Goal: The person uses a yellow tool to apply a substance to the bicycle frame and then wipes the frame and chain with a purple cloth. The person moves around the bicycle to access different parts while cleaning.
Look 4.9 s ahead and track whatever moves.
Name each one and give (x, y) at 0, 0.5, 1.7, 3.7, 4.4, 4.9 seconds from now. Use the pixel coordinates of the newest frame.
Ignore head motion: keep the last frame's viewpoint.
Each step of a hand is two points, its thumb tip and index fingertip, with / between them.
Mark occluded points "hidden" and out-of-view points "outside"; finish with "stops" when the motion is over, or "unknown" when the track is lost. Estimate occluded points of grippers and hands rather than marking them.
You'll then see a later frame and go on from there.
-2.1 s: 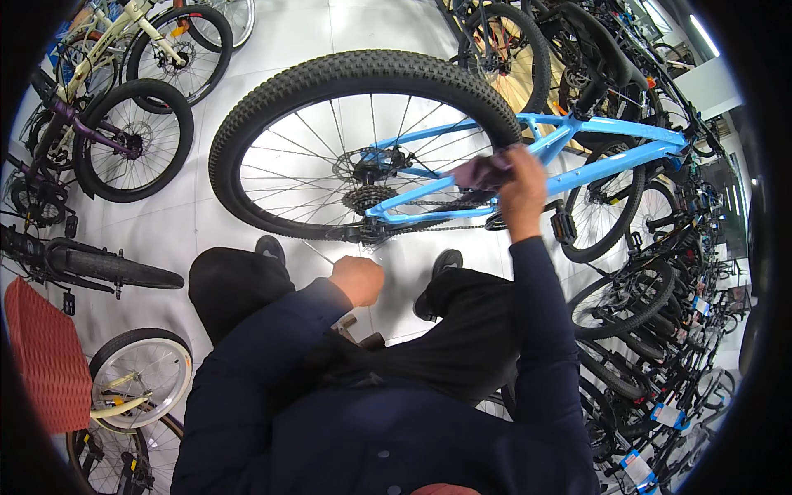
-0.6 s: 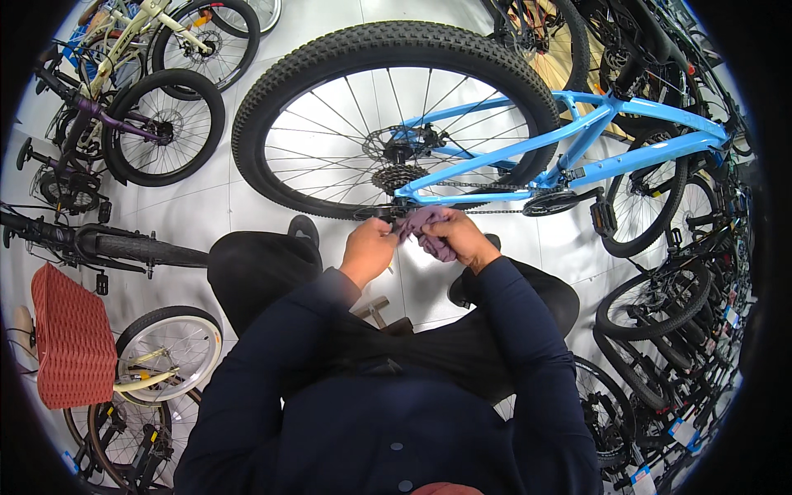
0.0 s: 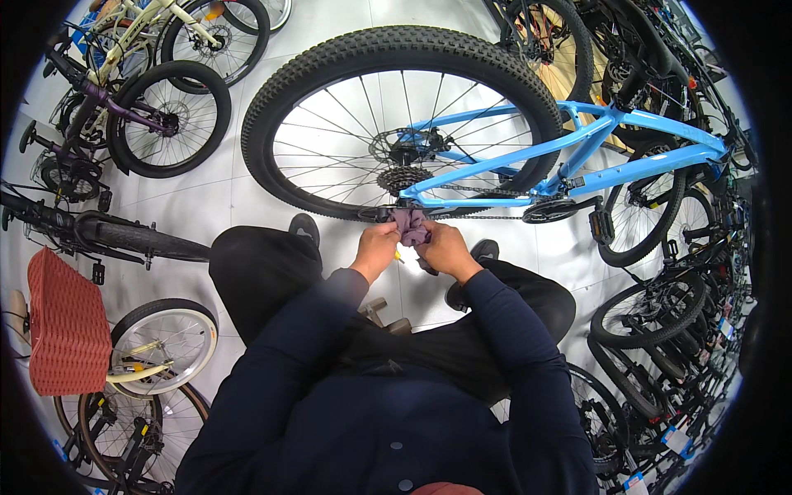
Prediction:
purple cloth: (412, 226) (401, 226) (406, 234) (413, 226) (407, 233) (420, 258)
yellow-handled metal tool: (397, 255) (386, 253) (362, 225) hidden hidden hidden
left hand: (399, 234)/(405, 225) (378, 234)/(380, 232) (379, 219)/(387, 214) (385, 233)/(380, 227) (386, 210)/(383, 209) (401, 250)/(398, 251)
right hand: (419, 246)/(419, 234) (419, 240)/(413, 222) (406, 243)/(395, 232) (434, 225)/(429, 227) (416, 241)/(416, 238) (431, 239)/(434, 235)

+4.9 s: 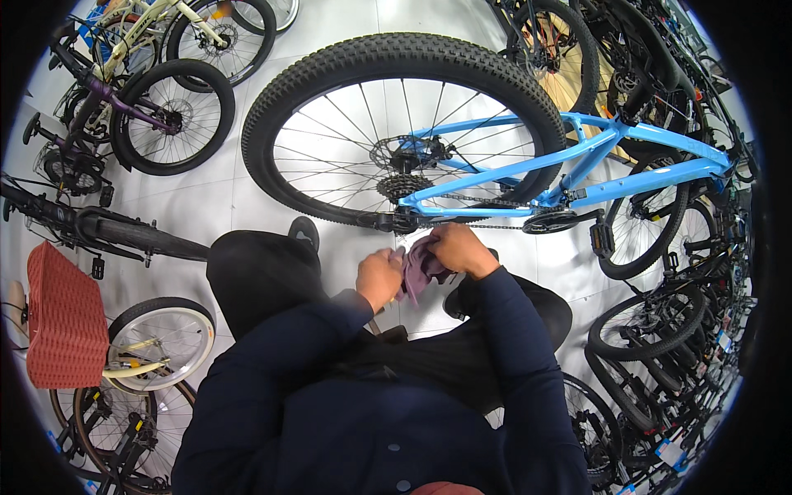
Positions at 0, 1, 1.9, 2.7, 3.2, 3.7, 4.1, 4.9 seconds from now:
purple cloth: (418, 266) (417, 236) (453, 230) (500, 206) (483, 207) (482, 175) (458, 234) (481, 179)
yellow-handled metal tool: hidden (395, 268) (301, 171) hidden hidden hidden hidden hidden
left hand: (400, 257)/(396, 258) (418, 228)/(416, 220) (377, 159)/(365, 162) (410, 202)/(401, 202) (410, 202)/(401, 202) (407, 200)/(400, 199) (406, 196)/(397, 193) (424, 207)/(409, 205)
right hand: (430, 248)/(433, 244) (419, 242)/(422, 227) (460, 230)/(459, 220) (498, 212)/(495, 211) (479, 220)/(477, 212) (492, 193)/(492, 176) (469, 227)/(467, 217) (479, 183)/(475, 180)

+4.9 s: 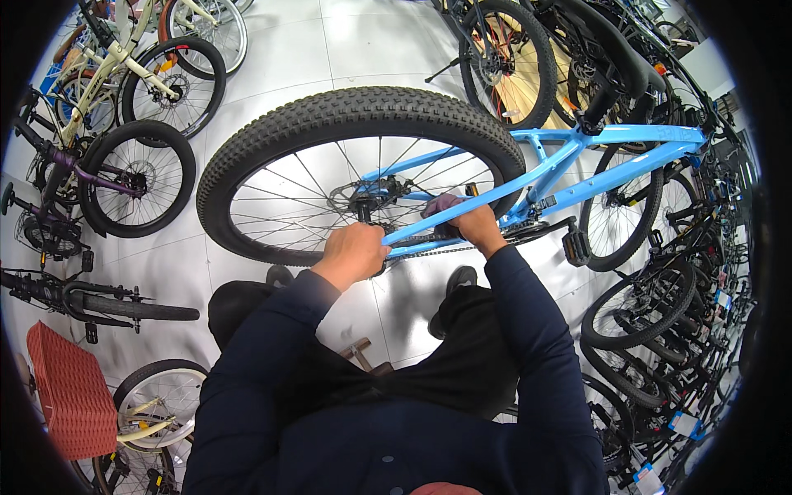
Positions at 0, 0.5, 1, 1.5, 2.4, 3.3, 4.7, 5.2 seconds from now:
purple cloth: (444, 208) (448, 208) (455, 209) (423, 203) (415, 199) (414, 202) (416, 201) (437, 221)
right hand: (442, 213)/(438, 209) (461, 199)/(462, 200) (456, 201)/(448, 198) (430, 209)/(420, 185) (401, 221)/(413, 194) (407, 217)/(408, 196) (414, 212)/(413, 198) (448, 229)/(439, 221)

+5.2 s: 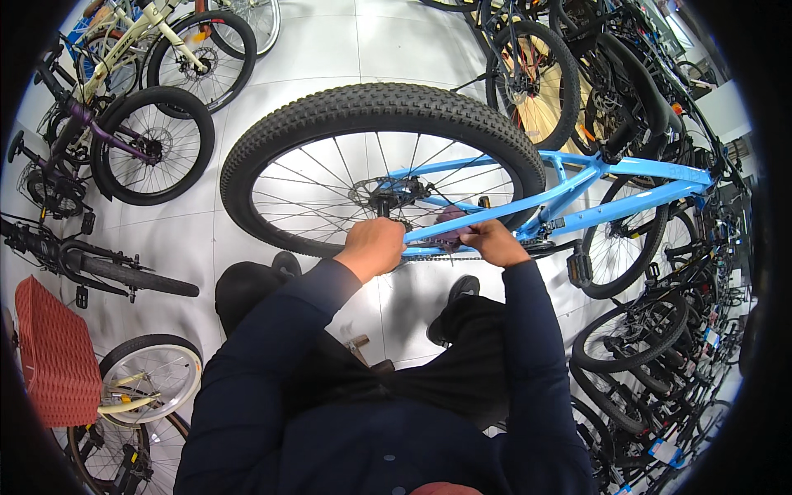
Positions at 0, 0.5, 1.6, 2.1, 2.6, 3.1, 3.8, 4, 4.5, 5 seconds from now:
purple cloth: (452, 226) (455, 181) (416, 191) (416, 194) (426, 204) (468, 201) (421, 281) (426, 285) (437, 280) (435, 294)
yellow-handled metal tool: hidden hidden hidden hidden hidden hidden (333, 241) (334, 237) (334, 240) (349, 275)
left hand: (399, 248)/(393, 244) (394, 244)/(396, 241) (403, 243)/(398, 241) (398, 243)/(397, 244) (397, 246)/(399, 242) (395, 248)/(399, 244) (399, 258)/(392, 251) (401, 257)/(391, 254) (396, 262)/(391, 260) (397, 281)/(396, 278)
right hand: (461, 235)/(454, 227) (474, 205)/(474, 194) (420, 216)/(424, 188) (424, 209)/(424, 204) (433, 204)/(432, 202) (499, 201)/(488, 190) (439, 290)/(428, 280) (439, 296)/(429, 279) (454, 288)/(453, 279) (453, 296)/(446, 291)

